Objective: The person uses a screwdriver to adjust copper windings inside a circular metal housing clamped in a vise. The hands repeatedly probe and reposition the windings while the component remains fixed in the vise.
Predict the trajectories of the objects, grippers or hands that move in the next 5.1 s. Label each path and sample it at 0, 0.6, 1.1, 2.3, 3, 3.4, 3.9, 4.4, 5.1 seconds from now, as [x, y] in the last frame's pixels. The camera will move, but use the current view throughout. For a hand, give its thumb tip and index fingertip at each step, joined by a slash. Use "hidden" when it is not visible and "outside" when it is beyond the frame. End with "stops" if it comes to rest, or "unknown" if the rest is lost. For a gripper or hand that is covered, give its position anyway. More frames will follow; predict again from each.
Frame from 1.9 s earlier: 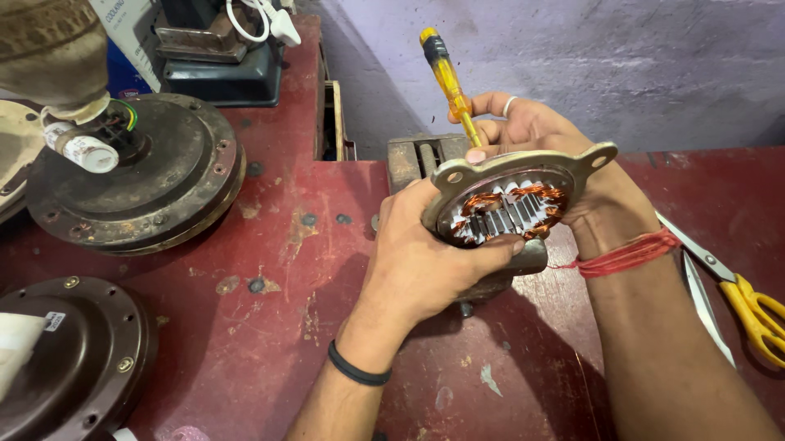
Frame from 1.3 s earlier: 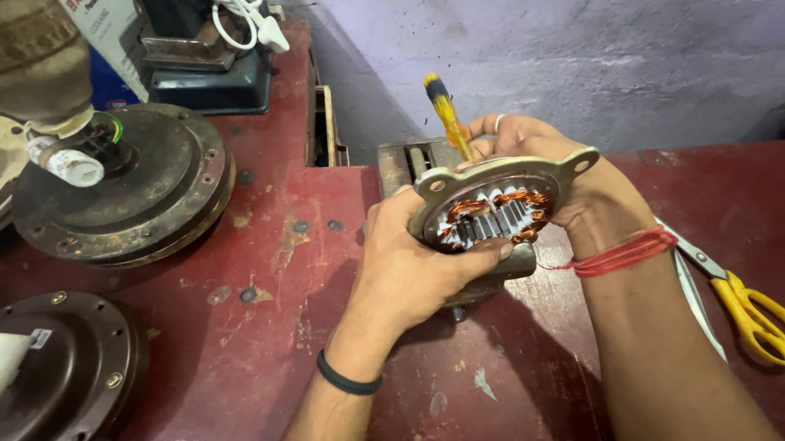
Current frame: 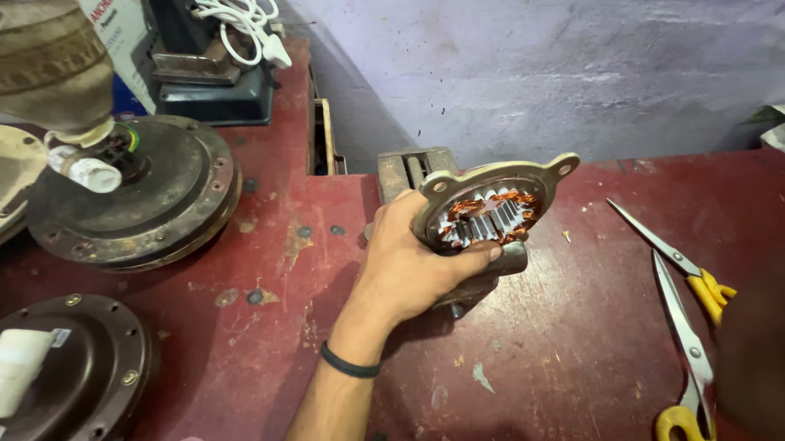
yellow-handled screwdriver: hidden [606, 361] [591, 369] [702, 209] [563, 322] stops
left hand: [494, 256]/[476, 194] [481, 264]/[475, 212] [476, 263]/[476, 216] [495, 246]/[488, 197] [488, 255]/[478, 199] [483, 247]/[476, 204] [486, 248]/[475, 200] [500, 258]/[493, 204] [503, 256]/[484, 212]
right hand: [749, 171]/[782, 165] [546, 314]/[555, 304] [539, 313]/[553, 292] [639, 228]/[639, 215] [563, 252]/[559, 157] [505, 247]/[504, 169] [500, 249]/[515, 172] [539, 271]/[550, 272] [542, 386]/[532, 378]

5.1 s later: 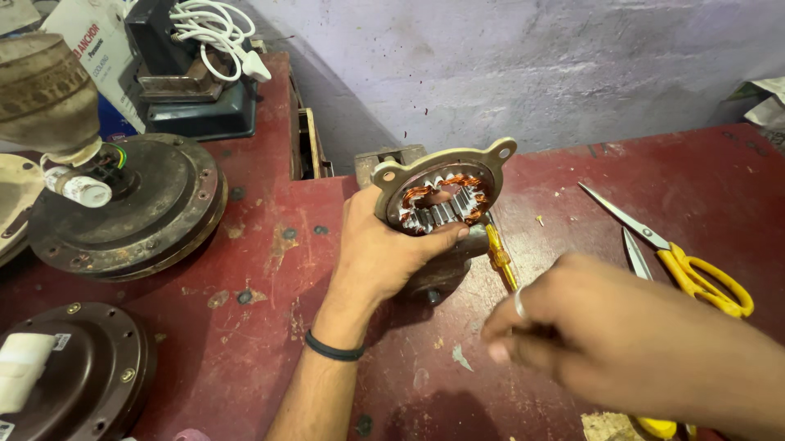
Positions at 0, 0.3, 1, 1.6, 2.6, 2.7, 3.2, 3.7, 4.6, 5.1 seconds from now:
left hand: [464, 233]/[445, 194] [446, 224]/[441, 193] [452, 209]/[444, 187] [409, 219]/[430, 189] [414, 232]/[422, 211] [427, 238]/[427, 211] [440, 232]/[440, 199] stops
right hand: [501, 346]/[495, 341] [488, 223]/[483, 217] [473, 225]/[480, 199] [447, 214]/[452, 201] [453, 240]/[458, 227] [454, 241]/[456, 227] [459, 247]/[461, 228] [481, 248]/[488, 237] [545, 282]/[560, 284] [546, 294]/[559, 298]

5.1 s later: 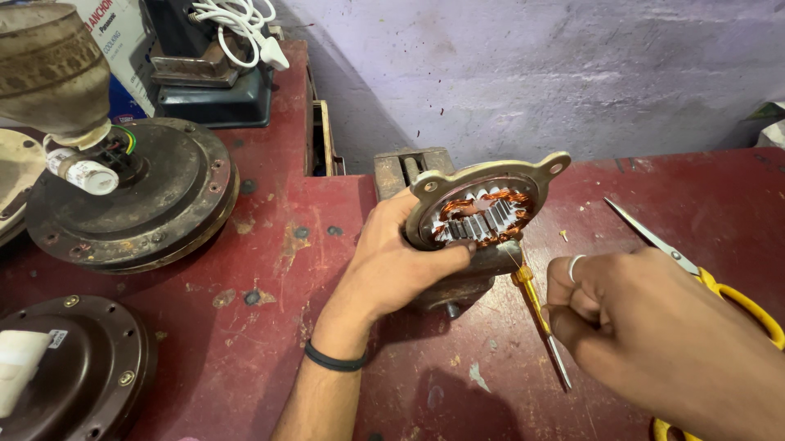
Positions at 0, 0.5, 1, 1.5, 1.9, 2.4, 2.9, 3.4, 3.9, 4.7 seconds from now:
circular metal motor housing with copper windings: [478, 209] [476, 208] [476, 208] [477, 207] [479, 210] [486, 213] [477, 218] [471, 226] [467, 222] [468, 211]
left hand: [465, 252]/[464, 206] [466, 246]/[464, 200] [471, 246]/[467, 201] [472, 246]/[466, 203] [471, 248]/[464, 198] [475, 247]/[462, 196] [469, 255]/[460, 200] [485, 275]/[478, 225] [482, 267]/[476, 223] [478, 257]/[470, 221]
right hand: [574, 321]/[590, 326] [490, 248]/[508, 156] [488, 247]/[506, 169] [488, 245]/[512, 171] [487, 243]/[510, 179] [493, 245]/[489, 186] [484, 246]/[498, 182] [487, 264]/[501, 236] outside/[556, 428] unknown

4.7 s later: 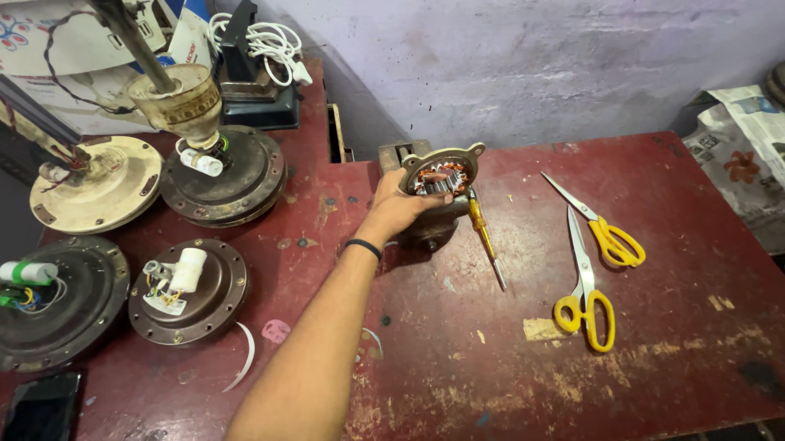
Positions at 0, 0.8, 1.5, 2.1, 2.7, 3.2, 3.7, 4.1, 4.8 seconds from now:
left hand: [447, 203]/[442, 182] [453, 205]/[448, 183] [453, 207]/[446, 182] [437, 209]/[441, 180] [399, 182]/[424, 178] [405, 168]/[410, 173] [404, 162]/[412, 172] [396, 187]/[413, 180] [426, 207]/[421, 191]
right hand: outside/[697, 357] [603, 251]/[614, 217] [456, 229]/[460, 223] [459, 189]/[461, 178] [445, 183]/[448, 177] [448, 183]/[444, 173] [460, 201]/[462, 186] [446, 213]/[448, 197] [438, 210]/[442, 200]

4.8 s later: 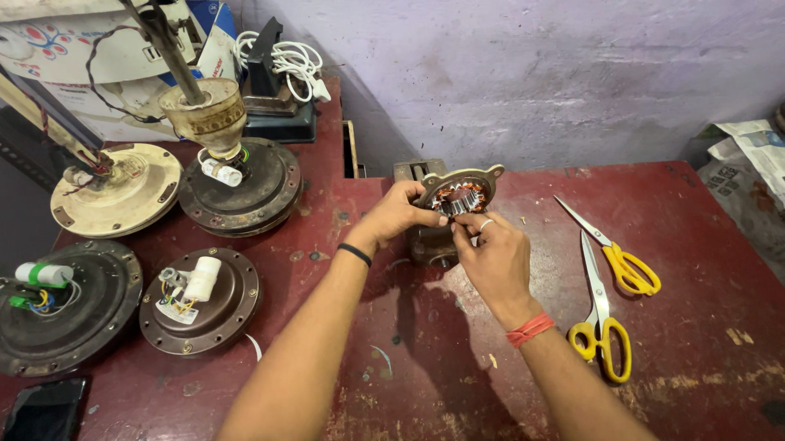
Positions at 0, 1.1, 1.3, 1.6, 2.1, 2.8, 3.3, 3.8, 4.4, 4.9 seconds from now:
left hand: [442, 223]/[437, 207] [452, 219]/[448, 198] [452, 219]/[447, 198] [449, 218]/[447, 197] [450, 216]/[446, 194] [455, 213]/[444, 184] [456, 215]/[447, 184] [452, 217]/[447, 197] [454, 218]/[450, 201] [459, 216]/[452, 196]
right hand: [455, 227]/[460, 217] [479, 229]/[479, 229] [481, 233]/[479, 233] [473, 238]/[475, 237] [475, 222]/[494, 163] [463, 211]/[462, 164] [466, 216]/[479, 179] [476, 238]/[479, 235] [504, 401]/[495, 377] [461, 236]/[469, 233]

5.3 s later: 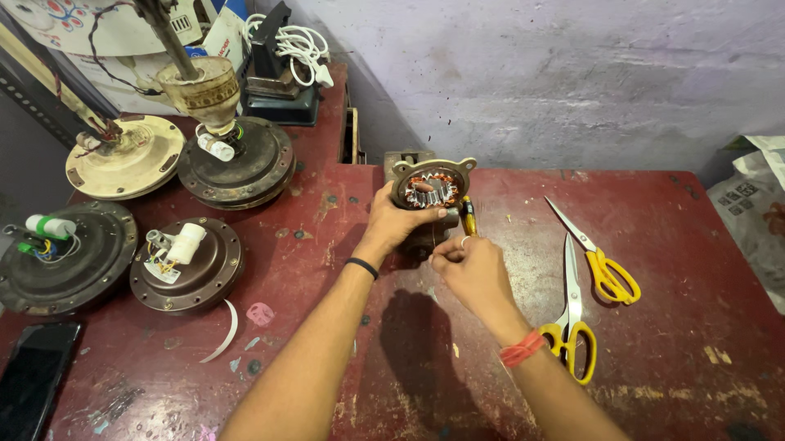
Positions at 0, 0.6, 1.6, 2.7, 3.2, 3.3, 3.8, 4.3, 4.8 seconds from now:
left hand: [444, 214]/[430, 193] [429, 210]/[427, 192] [442, 212]/[426, 191] [427, 209]/[427, 191] [423, 207]/[424, 187] [417, 208]/[425, 181] [404, 197]/[421, 190] [401, 198]/[426, 186] [411, 211]/[427, 189]
right hand: [436, 254]/[439, 249] [443, 201]/[448, 199] [441, 255]/[455, 240] [433, 197]/[436, 191] [441, 218]/[446, 211] [441, 213]/[447, 207] [448, 208]/[454, 203] [428, 210]/[434, 198] [430, 211]/[432, 201]

